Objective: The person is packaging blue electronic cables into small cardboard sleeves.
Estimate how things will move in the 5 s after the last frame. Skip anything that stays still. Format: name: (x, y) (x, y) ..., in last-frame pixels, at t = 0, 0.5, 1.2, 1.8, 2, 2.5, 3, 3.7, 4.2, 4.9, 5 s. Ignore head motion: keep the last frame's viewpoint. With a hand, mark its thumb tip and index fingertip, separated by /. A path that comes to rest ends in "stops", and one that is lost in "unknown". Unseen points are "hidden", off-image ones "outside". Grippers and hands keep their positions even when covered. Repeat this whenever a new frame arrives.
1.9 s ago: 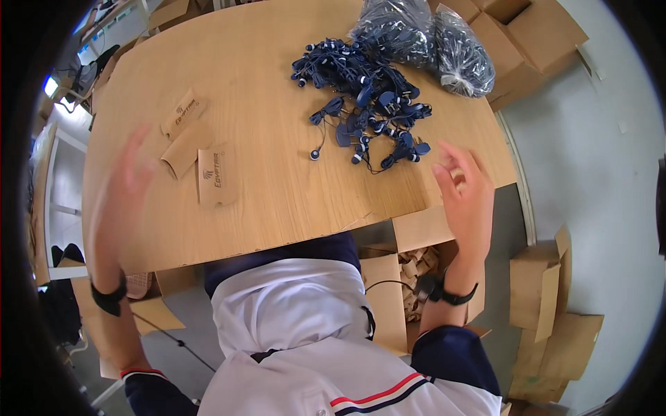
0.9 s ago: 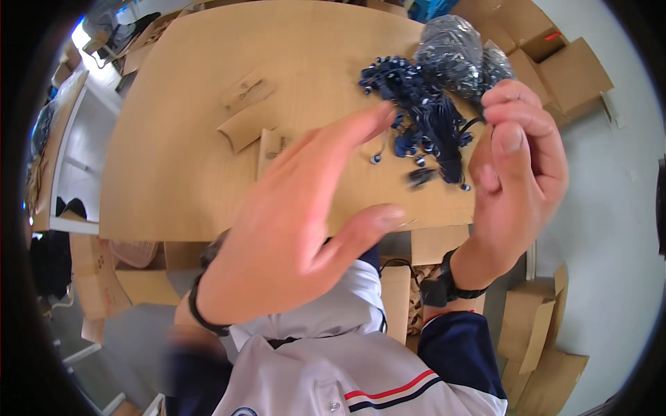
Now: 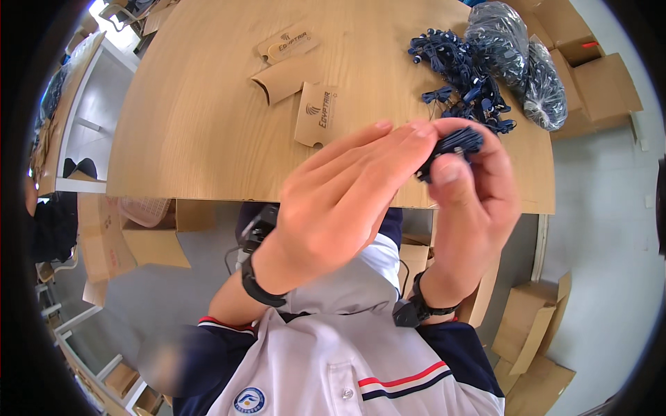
brown cardboard sleeve: (321, 115) (330, 121) (413, 182) (394, 199) (373, 195) (384, 194) (406, 109) (388, 159) (374, 204) (412, 240) (392, 250)
coiled blue earphone cable: (452, 149) (571, 98) (575, 193) (420, 198) (373, 179) hidden hidden hidden hidden hidden hidden
left hand: (381, 162)/(403, 126) (293, 125)/(321, 99) (437, 209)/(425, 188) (441, 229)/(444, 194) (417, 225)/(419, 205) (392, 216)/(394, 197) (358, 95)/(397, 97) (357, 214)/(384, 198) (337, 192)/(340, 149) (382, 221)/(375, 159) (394, 258)/(392, 177)
right hand: (443, 157)/(451, 118) (583, 90)/(589, 59) (598, 205)/(628, 132) (450, 217)/(448, 178) (397, 210)/(389, 176) (392, 204)/(391, 175) (368, 175)/(392, 136) (459, 156)/(390, 119) (360, 212)/(318, 200) (346, 231)/(351, 198) (347, 249)/(346, 221)

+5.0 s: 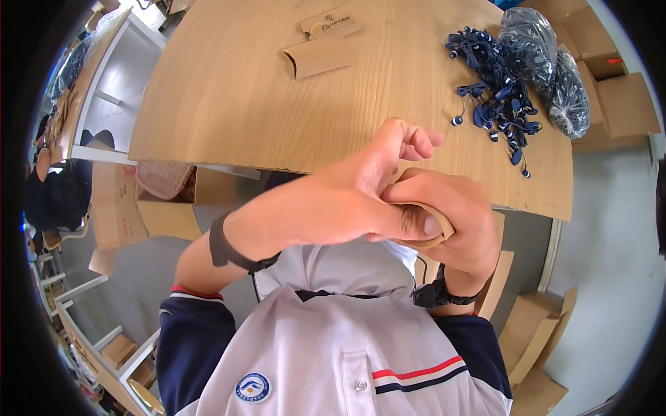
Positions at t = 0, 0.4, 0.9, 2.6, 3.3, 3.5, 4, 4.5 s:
brown cardboard sleeve: (429, 226) (462, 164) (459, 142) (438, 100) (411, 290) (404, 301) (437, 257) hidden
left hand: (435, 229)/(434, 156) (422, 237)/(448, 183) (438, 194)/(481, 172) (422, 140)/(431, 112) (427, 269)/(435, 273) (414, 288)/(421, 290) (417, 263)/(457, 219) (164, 201)/(149, 204)
right hand: (383, 222)/(388, 192) (415, 193)/(404, 154) (430, 183)/(429, 145) (451, 148)/(466, 127) (406, 311)/(392, 280) (412, 316)/(390, 285) (458, 262)/(429, 186) (481, 272)/(496, 273)

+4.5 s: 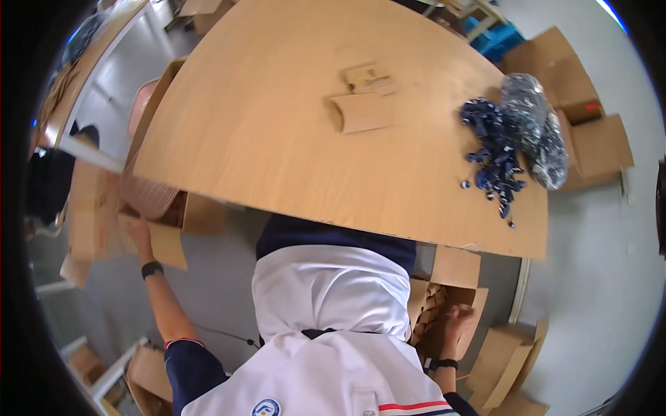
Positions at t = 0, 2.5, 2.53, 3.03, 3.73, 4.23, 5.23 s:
brown cardboard sleeve: (361, 112) (361, 112) (361, 112) (361, 112) (361, 112) (361, 112) (411, 174)
coiled blue earphone cable: hidden (507, 203) (507, 204) (557, 160) (565, 127) (554, 133) (600, 159)
pink plastic basket: (149, 194) outside outside outside stops
left hand: (144, 216)/(128, 217) outside outside/(238, 1) (469, 98)/(461, 71) (569, 121)/(559, 118) (507, 152)/(498, 148) (424, 185)/(441, 165)
right hand: (459, 309)/(473, 308) (514, 219)/(512, 208) (513, 218)/(511, 207) (585, 180)/(583, 168) (578, 145)/(578, 127) (568, 138)/(566, 122) (620, 166)/(633, 145)

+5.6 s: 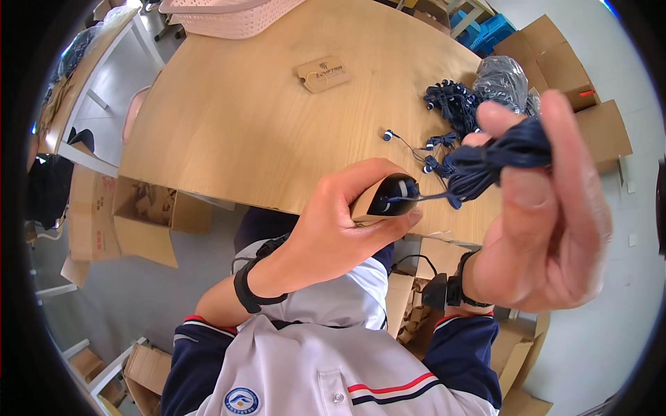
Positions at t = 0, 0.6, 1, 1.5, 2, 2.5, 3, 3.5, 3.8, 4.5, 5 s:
brown cardboard sleeve: (377, 201) (359, 200) (354, 208) (360, 170) (387, 162) (411, 182) (415, 201) (412, 202) (427, 183) (388, 193) (415, 154)
coiled blue earphone cable: (494, 159) (377, 187) (361, 203) hidden hidden hidden hidden hidden hidden hidden hidden
left hand: (413, 221)/(406, 196) (399, 214)/(404, 194) (374, 225)/(384, 217) (362, 162)/(396, 160) (382, 207)/(400, 175) (398, 255)/(422, 249) (409, 218)/(381, 205) (388, 237)/(401, 145) (404, 208)/(403, 221) (419, 208)/(405, 177) (405, 186)/(413, 163)
right hand: (546, 155)/(563, 95) (392, 201)/(384, 168) (381, 214)/(363, 194) (387, 220)/(403, 183) (387, 215)/(401, 206) (420, 220)/(408, 138) (371, 215)/(376, 185) (374, 237)/(376, 206) (409, 204)/(419, 153) (412, 215)/(423, 210) (421, 203)/(438, 182)

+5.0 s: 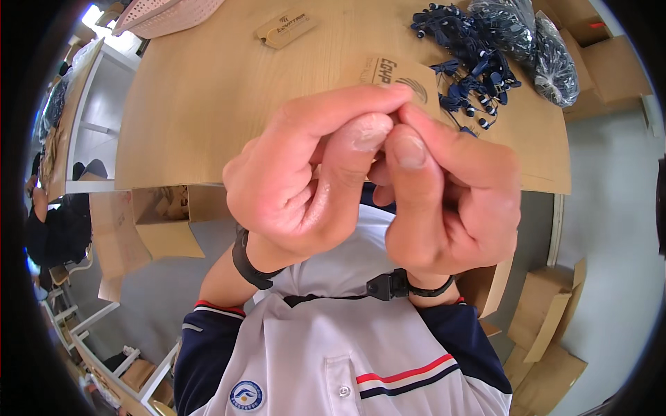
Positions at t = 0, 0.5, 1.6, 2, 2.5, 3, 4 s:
brown cardboard sleeve: (393, 83) (413, 220) (553, 280) hidden hidden hidden hidden
coiled blue earphone cable: (451, 104) (451, 104) (451, 104) (450, 101) (456, 82) (465, 73) (498, 21)
left hand: (357, 123)/(375, 91) (374, 187)/(392, 189) (441, 166)/(472, 111) (442, 103)/(452, 92) (458, 99)/(450, 77) (425, 77)/(417, 49) (269, 15)/(287, 4)
right hand: (397, 144)/(417, 111) (374, 227)/(380, 194) (538, 253)/(564, 255) (513, 220)/(533, 205) (510, 122)/(502, 101) (462, 70)/(466, 47) (512, 9)/outside

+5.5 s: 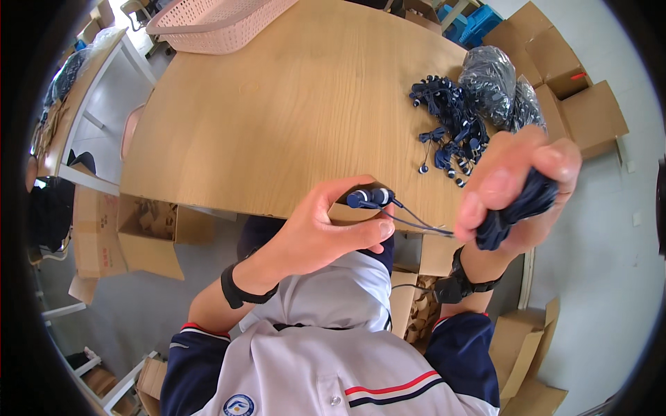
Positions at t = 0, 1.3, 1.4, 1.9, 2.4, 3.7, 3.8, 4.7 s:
brown cardboard sleeve: (354, 213) (340, 199) (342, 204) (342, 166) (386, 137) (397, 251) (395, 256) (400, 238)
coiled blue earphone cable: (515, 206) (343, 184) (350, 194) hidden hidden hidden hidden hidden
left hand: (393, 229)/(391, 219) (375, 215)/(376, 201) (373, 218)/(374, 205) (344, 150)/(377, 158) (368, 181)/(384, 151) (399, 254)/(401, 183) (399, 270)/(407, 194) (383, 237)/(421, 196)
right hand: (524, 213)/(536, 145) (367, 210)/(357, 176) (367, 211)/(358, 180) (374, 211)/(385, 176) (396, 194)/(407, 172) (354, 246)/(357, 216) (353, 254)/(353, 225) (430, 211)/(425, 200)

